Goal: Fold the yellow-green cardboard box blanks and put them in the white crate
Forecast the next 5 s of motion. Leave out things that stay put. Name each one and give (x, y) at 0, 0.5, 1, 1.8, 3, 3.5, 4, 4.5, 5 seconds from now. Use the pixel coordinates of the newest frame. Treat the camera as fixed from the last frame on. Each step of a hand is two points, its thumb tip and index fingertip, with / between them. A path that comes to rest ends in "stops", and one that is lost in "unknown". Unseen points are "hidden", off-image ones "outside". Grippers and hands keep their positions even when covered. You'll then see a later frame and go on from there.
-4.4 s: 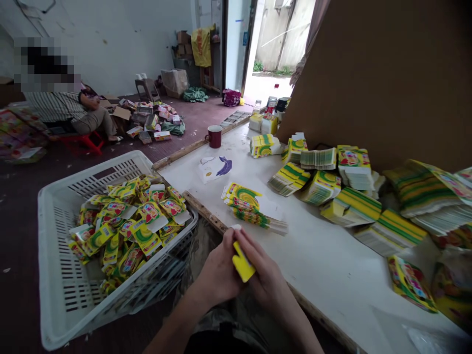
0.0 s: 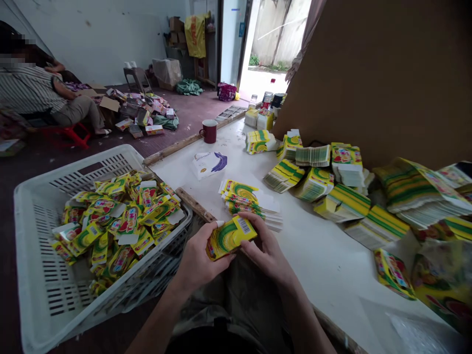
yellow-green cardboard box blank: (246, 195) (242, 193) (242, 191) (215, 232) (238, 251) (235, 247) (137, 202) hidden hidden
yellow-green cardboard box blank: hidden hidden hidden (245, 193) (245, 193) (245, 193) (244, 194) (230, 205) (227, 238)
left hand: (231, 253)/(222, 226) (173, 213)/(188, 212) (209, 226)/(215, 222) (205, 231)/(221, 223) (240, 259)/(234, 225) (235, 263)/(232, 235) (170, 215)/(184, 212) (211, 233)/(215, 216) (226, 240)/(221, 232)
right hand: (240, 239)/(237, 217) (252, 202)/(250, 191) (251, 204)/(251, 189) (219, 258)/(226, 232) (241, 249)/(237, 224) (241, 260)/(233, 248) (255, 202)/(257, 189) (241, 223)/(247, 204) (230, 256)/(230, 239)

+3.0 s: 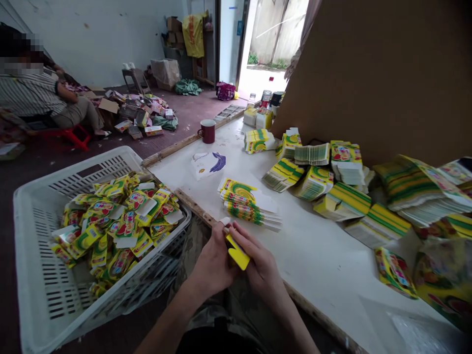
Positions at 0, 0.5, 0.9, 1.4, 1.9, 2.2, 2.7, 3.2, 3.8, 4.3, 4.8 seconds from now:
yellow-green cardboard box blank: (237, 252) (234, 248) (134, 204) hidden hidden hidden hidden hidden hidden hidden hidden
yellow-green cardboard box blank: (243, 192) (243, 192) (243, 193) (229, 205) (225, 238) (234, 235) (243, 240) (241, 254) (235, 248) (160, 218) (148, 209)
left hand: (239, 259)/(233, 225) (234, 263)/(231, 235) (168, 217)/(183, 213) (209, 234)/(214, 216) (224, 240)/(220, 233) (209, 231)/(202, 210) (246, 256)/(234, 226) (244, 267)/(237, 233) (237, 262)/(228, 227) (175, 217)/(179, 206) (219, 231)/(218, 220)
right hand: (240, 249)/(235, 224) (240, 261)/(232, 249) (255, 202)/(256, 189) (240, 223)/(246, 204) (228, 257)/(228, 239) (255, 243)/(242, 237) (248, 237)/(245, 214) (242, 255)/(236, 226) (242, 259)/(232, 253) (249, 202)/(251, 186) (249, 203)/(248, 187)

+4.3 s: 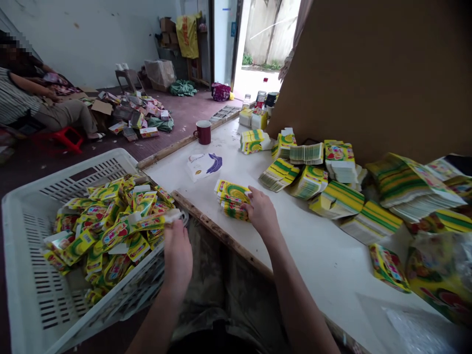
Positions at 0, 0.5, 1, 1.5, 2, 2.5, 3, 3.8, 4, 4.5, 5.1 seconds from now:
yellow-green cardboard box blank: (156, 220) (144, 212) stops
yellow-green cardboard box blank: (237, 193) (237, 191) (198, 236) (209, 241) (225, 251) (218, 237) (216, 236) (216, 244) (218, 244) (224, 243) (234, 245)
left hand: (171, 219)/(176, 208) (216, 232)/(215, 221) (188, 229)/(210, 220) (220, 235)/(213, 229) (217, 234)/(215, 237) (226, 235)/(224, 220) (232, 236)/(221, 224) (228, 255)/(223, 221) (227, 258)/(227, 224) (233, 263)/(230, 224) (223, 235)/(226, 229)
right hand: (247, 202)/(248, 186) (246, 202)/(245, 187) (207, 269)/(220, 226) (215, 259)/(215, 238) (233, 244)/(222, 247) (229, 247)/(220, 224) (226, 250)/(212, 233) (223, 276)/(227, 242) (221, 279)/(230, 243) (229, 267)/(233, 235) (240, 245)/(235, 236)

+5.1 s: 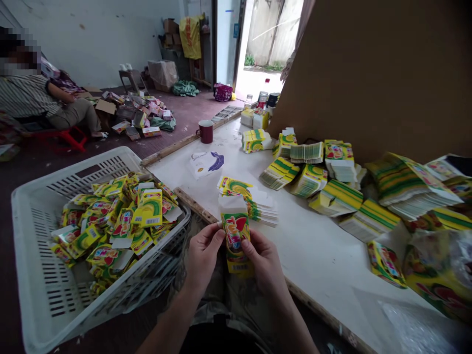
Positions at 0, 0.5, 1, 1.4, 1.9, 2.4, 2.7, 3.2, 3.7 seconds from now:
yellow-green cardboard box blank: (236, 236) (231, 233) (243, 226) (237, 247) (243, 243) (236, 241) (232, 243) (236, 253) (151, 209)
left hand: (225, 229)/(227, 224) (221, 225)/(224, 228) (205, 226)/(188, 207) (244, 263)/(235, 235) (242, 256)/(237, 233) (235, 255)/(233, 232) (233, 263)/(230, 236) (230, 272)/(236, 247) (155, 208)/(177, 204)
right hand: (242, 238)/(236, 231) (238, 238)/(231, 239) (258, 237)/(248, 230) (253, 248)/(261, 223) (242, 238)/(235, 215) (242, 247)/(238, 221) (239, 264)/(226, 248) (240, 267)/(229, 257) (252, 198)/(252, 185)

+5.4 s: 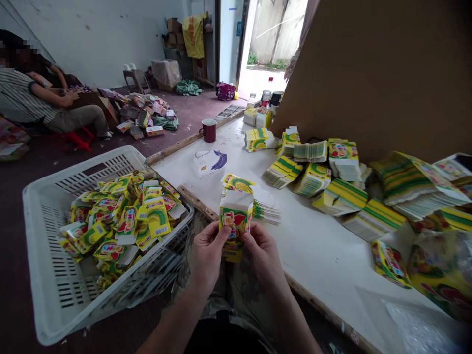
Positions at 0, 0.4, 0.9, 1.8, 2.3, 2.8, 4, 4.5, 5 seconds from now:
yellow-green cardboard box blank: (235, 222) (232, 229) (245, 240) (237, 236) (239, 238) hidden (114, 183) stops
yellow-green cardboard box blank: (240, 183) (240, 183) (240, 183) (240, 183) (240, 183) (243, 186) (201, 229) (215, 226) (226, 246)
left hand: (230, 226)/(230, 223) (218, 219)/(220, 217) (247, 259)/(239, 223) (235, 249)/(232, 226) (237, 255)/(234, 228) unknown
right hand: (243, 231)/(238, 228) (243, 237)/(235, 234) (258, 236)/(266, 209) (245, 247)/(234, 232) (244, 240)/(245, 215) (251, 193)/(252, 182) (212, 251)/(217, 231) (228, 229)/(227, 231) (243, 250)/(228, 239)

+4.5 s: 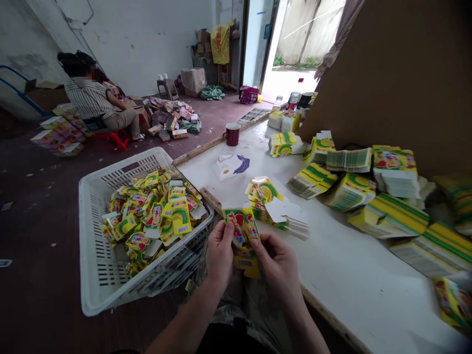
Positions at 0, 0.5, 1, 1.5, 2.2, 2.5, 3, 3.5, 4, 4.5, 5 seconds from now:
yellow-green cardboard box blank: (242, 234) (255, 255) (271, 254) (254, 243) (150, 179) hidden hidden hidden hidden hidden hidden
yellow-green cardboard box blank: (268, 197) (268, 197) (268, 197) (268, 197) (269, 195) (255, 201) (224, 238) (233, 234) (244, 242) (267, 253) (260, 251)
left hand: (234, 220)/(238, 228) (269, 290)/(263, 240) (266, 276)/(265, 242) (251, 257)/(248, 230) (199, 201)/(189, 197) (230, 218)/(243, 213) (208, 247)/(239, 227) (212, 231)/(243, 228) (211, 216)/(228, 205) (270, 275)/(260, 234) (256, 261)/(253, 227)
right hand: (251, 238)/(250, 239) (268, 263)/(253, 249) (268, 252)/(266, 219) (267, 255)/(256, 238) (269, 218)/(270, 201) (283, 227)/(268, 219) (243, 258)/(241, 247) (239, 261)/(249, 237) (268, 250)/(260, 245) (281, 246)/(265, 230) (268, 253)/(258, 231)

